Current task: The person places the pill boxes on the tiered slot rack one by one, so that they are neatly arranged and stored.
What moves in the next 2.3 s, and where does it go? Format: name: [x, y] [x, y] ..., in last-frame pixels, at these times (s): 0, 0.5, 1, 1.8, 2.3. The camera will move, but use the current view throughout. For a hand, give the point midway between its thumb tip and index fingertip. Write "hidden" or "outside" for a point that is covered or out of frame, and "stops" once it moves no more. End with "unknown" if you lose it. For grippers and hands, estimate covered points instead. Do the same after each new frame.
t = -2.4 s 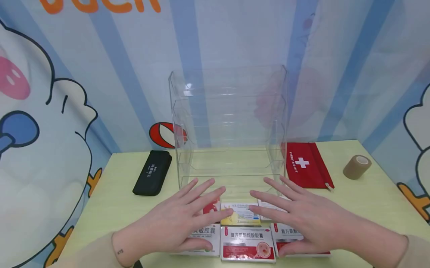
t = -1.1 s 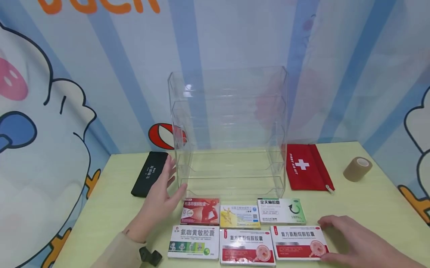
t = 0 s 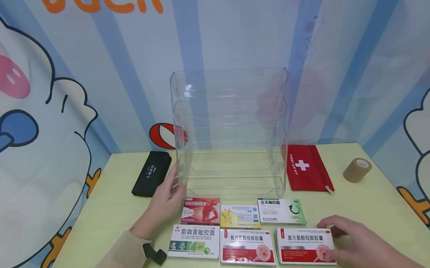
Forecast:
red and white pill box: [306, 246] [308, 231] [294, 194] [244, 127] [226, 87]
right hand: [309, 232] [316, 217] [306, 189] [262, 125] [244, 89]

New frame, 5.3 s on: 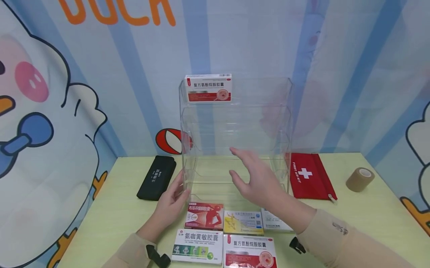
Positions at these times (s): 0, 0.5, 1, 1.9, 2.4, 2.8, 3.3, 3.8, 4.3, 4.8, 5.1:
red and white pill box: [250, 252] [250, 252] [250, 252] [250, 252] [253, 252] [252, 252] [253, 252] [255, 251] [256, 228] [255, 178] [257, 155]
right hand: [227, 159] [234, 190] [249, 214] [265, 241] [263, 240] [262, 241] [261, 241] [263, 237] [268, 214] [271, 174] [273, 152]

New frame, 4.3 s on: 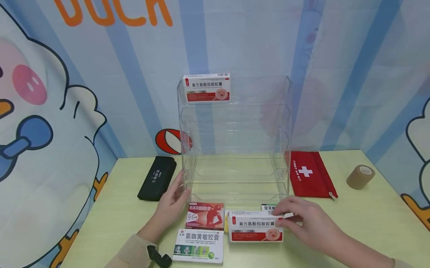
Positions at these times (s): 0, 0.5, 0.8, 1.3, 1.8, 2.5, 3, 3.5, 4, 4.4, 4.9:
red and white pill box: [256, 227] [255, 177] [256, 154] [268, 108] [266, 69] [264, 77] [262, 86] stops
right hand: [269, 213] [271, 173] [272, 151] [285, 109] [285, 74] [278, 77] [274, 82] [272, 84] [268, 95] [254, 128] [240, 169]

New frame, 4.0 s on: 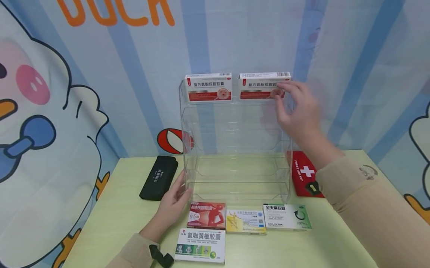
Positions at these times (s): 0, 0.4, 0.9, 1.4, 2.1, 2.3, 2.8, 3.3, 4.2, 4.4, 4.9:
white pill box with green picture strip: [200, 246] [200, 246] [200, 246] [200, 246] [200, 246] [200, 246] [200, 246] [200, 246] [200, 250] [201, 249] [211, 211]
right hand: [270, 94] [255, 128] [241, 169] [230, 193] [218, 208] [217, 212] [215, 222] [212, 232] [211, 235] [212, 233] [225, 200]

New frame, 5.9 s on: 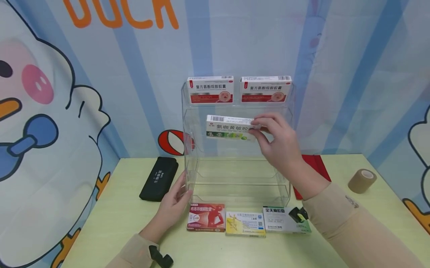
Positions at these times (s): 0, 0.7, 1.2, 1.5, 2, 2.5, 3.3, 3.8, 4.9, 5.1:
white pill box with green picture strip: [232, 127] [221, 112] [217, 118] [212, 119] [208, 118] stops
right hand: [248, 129] [236, 114] [230, 118] [227, 118] [221, 121] [224, 126] [240, 169] [262, 194] [285, 211] [286, 213]

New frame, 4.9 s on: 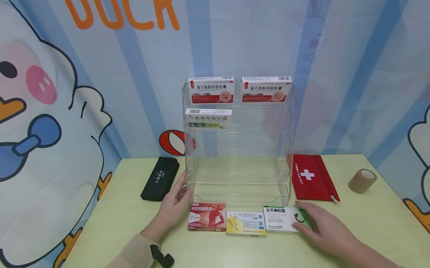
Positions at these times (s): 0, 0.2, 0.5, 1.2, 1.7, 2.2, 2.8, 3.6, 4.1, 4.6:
white and green pill box with ring logo: [288, 219] [289, 220] [290, 221] [286, 203] [271, 155] [268, 107] [264, 109] [264, 117] stops
right hand: [286, 210] [286, 213] [287, 214] [290, 196] [279, 154] [279, 108] [271, 109] [269, 115] [270, 118] [264, 134]

